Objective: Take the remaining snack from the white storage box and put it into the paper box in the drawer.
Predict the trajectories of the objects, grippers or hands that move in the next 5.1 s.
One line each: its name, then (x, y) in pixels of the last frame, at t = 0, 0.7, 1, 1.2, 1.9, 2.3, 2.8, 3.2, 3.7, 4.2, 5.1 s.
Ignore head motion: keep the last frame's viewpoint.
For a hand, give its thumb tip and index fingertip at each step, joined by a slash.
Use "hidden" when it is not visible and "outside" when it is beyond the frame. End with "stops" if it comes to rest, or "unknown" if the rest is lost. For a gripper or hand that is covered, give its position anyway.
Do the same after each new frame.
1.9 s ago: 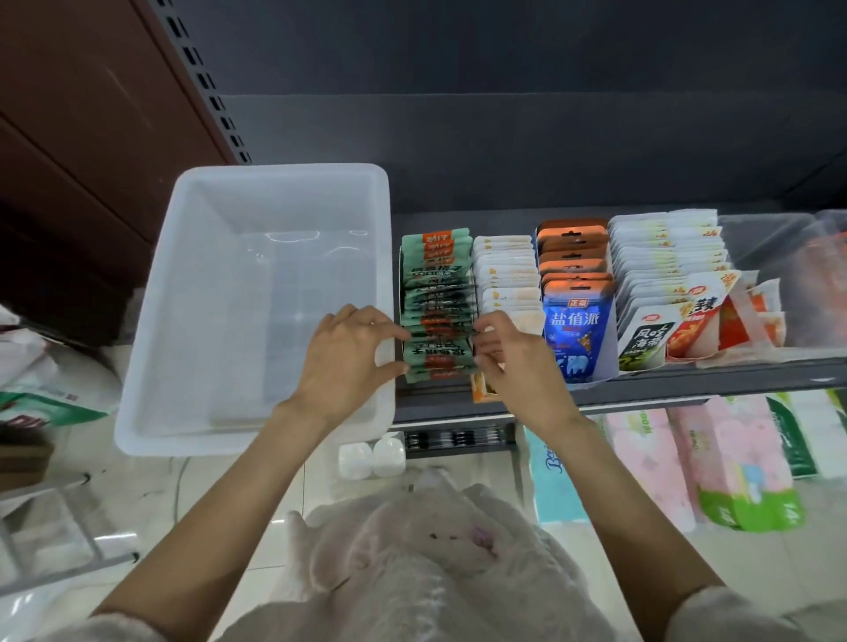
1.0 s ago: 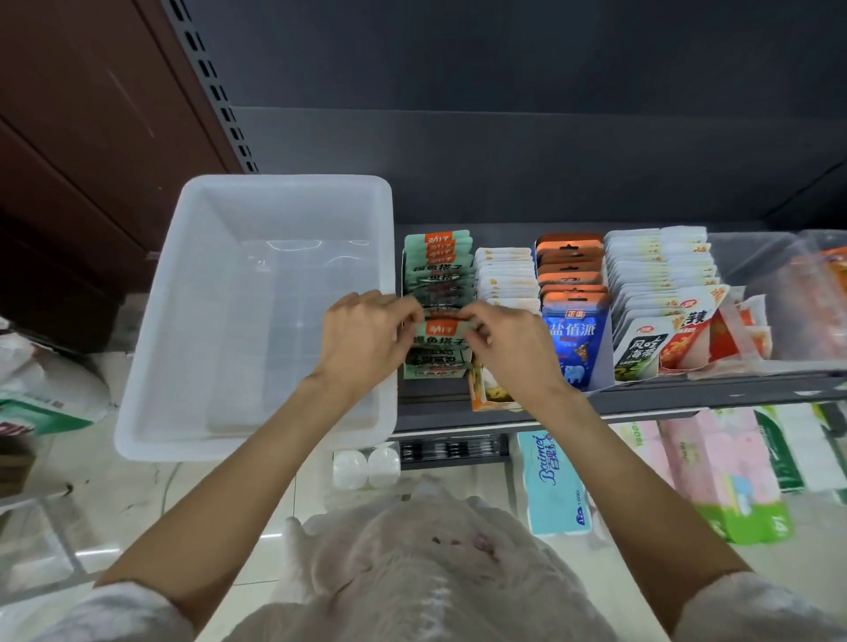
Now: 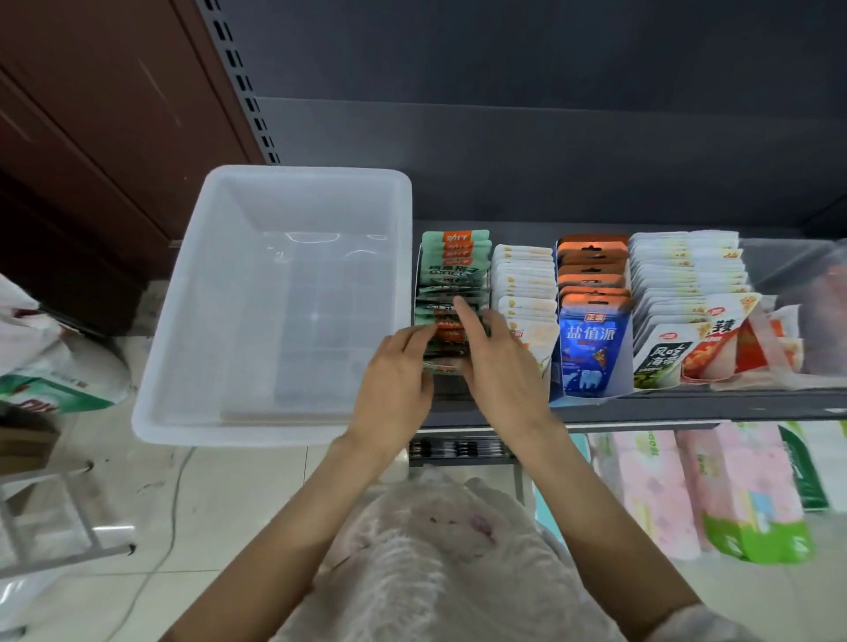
bunch of green snack packets: (451, 302) (442, 322) (437, 321) (438, 325) (448, 322) (455, 323) (454, 320) (454, 319) (456, 320) (455, 318) (437, 316)
left hand: (418, 371)/(432, 319) (420, 391)/(443, 382) (422, 394)/(444, 385) (423, 393)/(443, 385) (429, 380)/(445, 347) (435, 362)/(434, 306) (450, 336)/(415, 276) (452, 342)/(420, 276) (463, 353)/(428, 286) (430, 375)/(437, 376) (427, 380)/(439, 383)
right hand: (472, 352)/(462, 292) (462, 369)/(457, 322) (478, 334)/(451, 314) (488, 340)/(467, 331) (443, 304)/(434, 302) (441, 315)/(445, 289) (448, 308)/(445, 295) (446, 321)/(449, 304) (471, 369)/(467, 341) (482, 359)/(468, 359) (460, 360)/(457, 335)

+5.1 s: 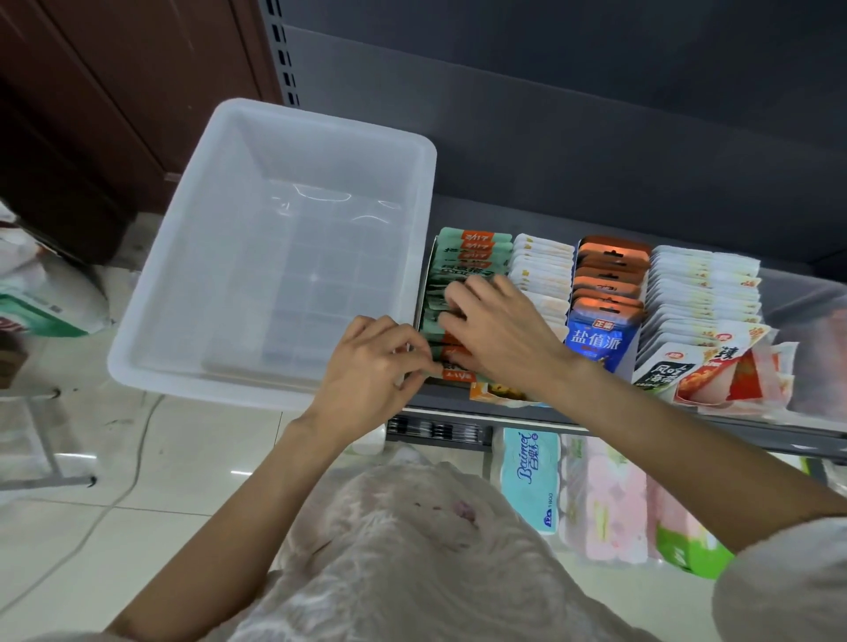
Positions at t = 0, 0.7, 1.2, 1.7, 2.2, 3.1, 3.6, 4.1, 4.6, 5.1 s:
bunch of green snack packets: (446, 299) (450, 302) (451, 303) (452, 302) (461, 304) (462, 283) stops
left hand: (426, 364)/(438, 368) (425, 371)/(439, 374) (422, 371)/(432, 372) (423, 377)/(434, 380) (423, 379)/(432, 384) (416, 337)/(432, 334) (420, 320)/(425, 321) (433, 363)/(433, 348) (439, 357)/(445, 351) (423, 306)/(438, 281)
right hand: (461, 348)/(462, 321) (437, 359)/(444, 304) (438, 328)/(436, 298) (449, 343)/(458, 306) (465, 264)/(460, 261) (472, 264)/(464, 266) (457, 306)/(453, 266) (466, 294)/(456, 254) (475, 290)/(457, 249) (485, 308)/(487, 272)

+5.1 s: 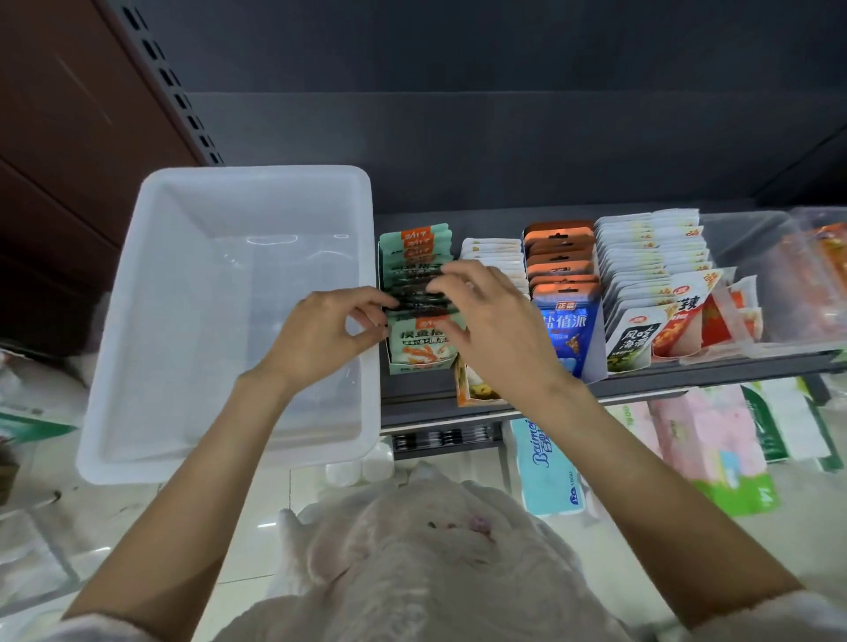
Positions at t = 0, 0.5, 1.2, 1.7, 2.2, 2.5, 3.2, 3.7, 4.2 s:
bunch of green snack packets: (417, 299) (419, 300) (425, 287) (425, 288) (429, 295) (430, 293) (430, 288) (422, 283) (420, 283)
left hand: (387, 332)/(395, 304) (382, 338)/(388, 304) (394, 295)/(400, 289) (396, 319)/(414, 297) (408, 297)/(406, 292) (409, 277)/(402, 274) (415, 276)/(407, 267) (408, 279)/(408, 250) (399, 282)/(407, 260)
right hand: (445, 320)/(438, 285) (448, 351)/(435, 339) (447, 348)/(440, 336) (446, 344)/(441, 334) (445, 362)/(438, 352) (447, 363)/(437, 359) (455, 364)/(425, 340) (441, 347)/(445, 310) (444, 330)/(432, 249)

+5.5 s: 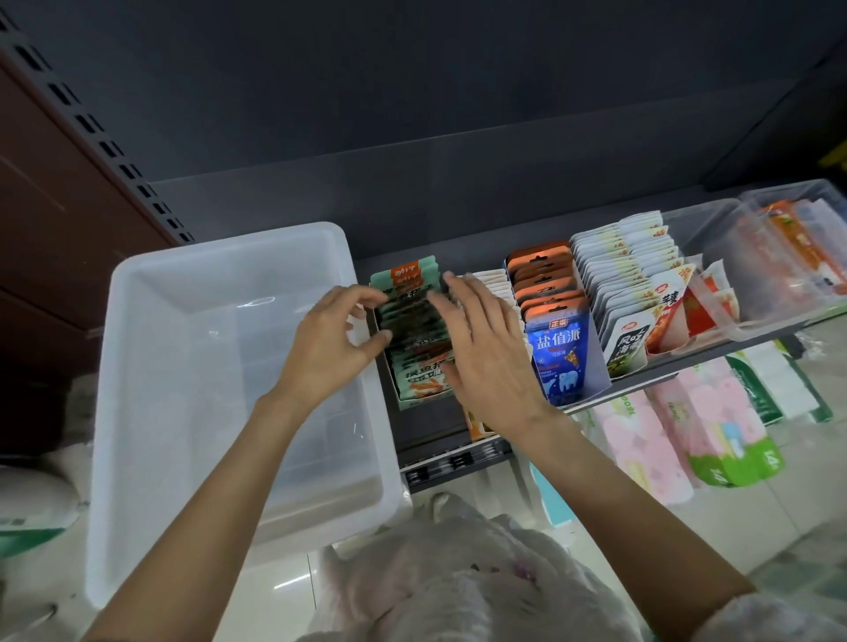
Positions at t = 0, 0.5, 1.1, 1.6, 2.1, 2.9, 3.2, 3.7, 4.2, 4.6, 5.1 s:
bunch of green snack packets: (414, 328) (422, 334) (420, 338) (430, 341) (421, 333) (424, 328) (420, 330) (415, 324) (422, 329) (425, 328) (420, 310)
left hand: (386, 327)/(386, 296) (403, 302)/(376, 269) (411, 354)/(406, 332) (419, 376)/(451, 336) (401, 378)/(424, 337) (419, 352)/(427, 339) (417, 335)/(430, 306) (410, 405)/(429, 336) (407, 332)/(431, 311) (406, 353)/(420, 326) (402, 345)/(419, 323)
right hand: (448, 366)/(441, 299) (446, 377)/(451, 301) (517, 364)/(504, 321) (472, 384)/(461, 382) (474, 378)/(462, 380) (497, 397)/(466, 361) (471, 391)/(459, 385) (478, 388)/(449, 374) (465, 396)/(452, 371) (483, 409)/(451, 392) (474, 373)/(447, 350)

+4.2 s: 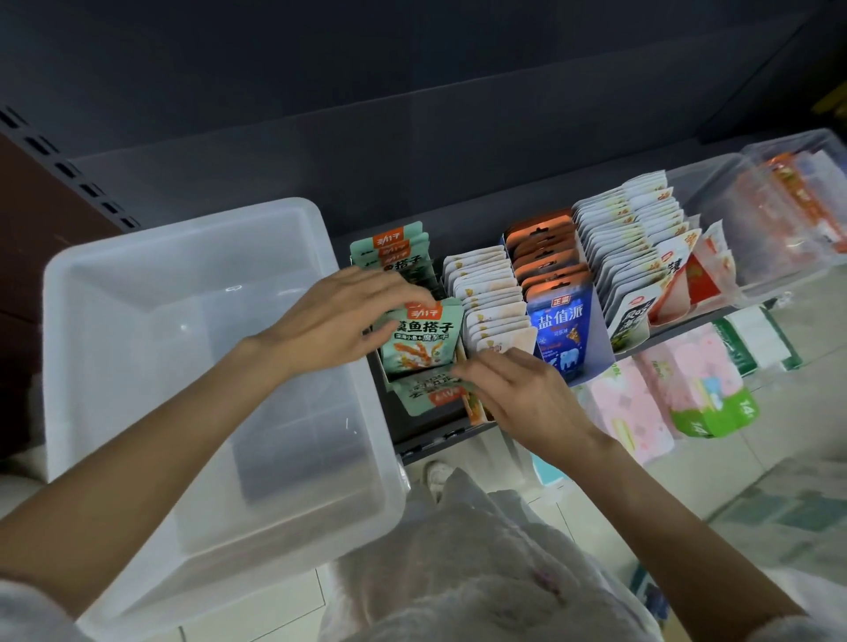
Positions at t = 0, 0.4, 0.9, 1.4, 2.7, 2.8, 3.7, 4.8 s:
bunch of green snack packets: (417, 318) (418, 315) (412, 296) (411, 294) (401, 290) (400, 285) (397, 271) (402, 296)
left hand: (399, 322)/(426, 298) (399, 342)/(414, 314) (394, 335)/(411, 310) (388, 332)/(418, 309) (403, 340)/(403, 292) (396, 324)/(397, 294) (386, 306)/(387, 274) (401, 336)/(415, 309)
right hand: (466, 387)/(452, 363) (485, 398)/(451, 384) (475, 361)/(445, 339) (459, 369)/(434, 354) (448, 297)/(421, 286) (460, 320)/(434, 303) (416, 370)/(415, 361) (446, 353)/(442, 345)

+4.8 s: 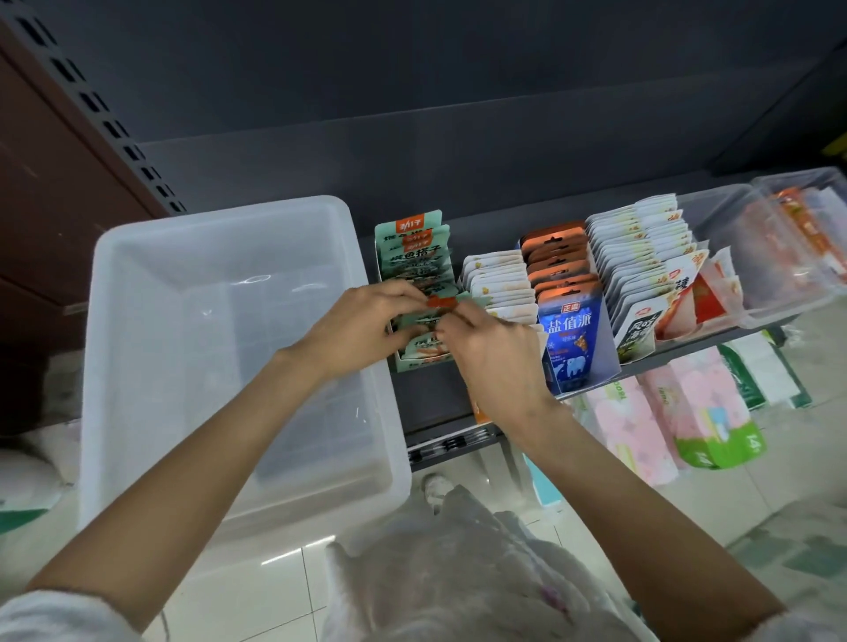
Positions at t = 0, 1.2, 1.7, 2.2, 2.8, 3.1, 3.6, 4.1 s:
bunch of green snack packets: (421, 290) (427, 293) (429, 288) (428, 291) (420, 297) (422, 296) (420, 295) (422, 313)
left hand: (417, 327)/(432, 303) (425, 341)/(427, 289) (408, 341)/(406, 325) (425, 301)/(421, 268) (423, 339)/(418, 338) (398, 336)/(395, 302) (363, 345)/(380, 344) (396, 293)/(388, 296)
right hand: (458, 347)/(456, 338) (477, 350)/(464, 345) (472, 353)/(462, 348) (463, 346)/(459, 325) (443, 307)/(427, 271) (454, 265)/(414, 241) (421, 273)/(406, 270) (423, 273)/(410, 271)

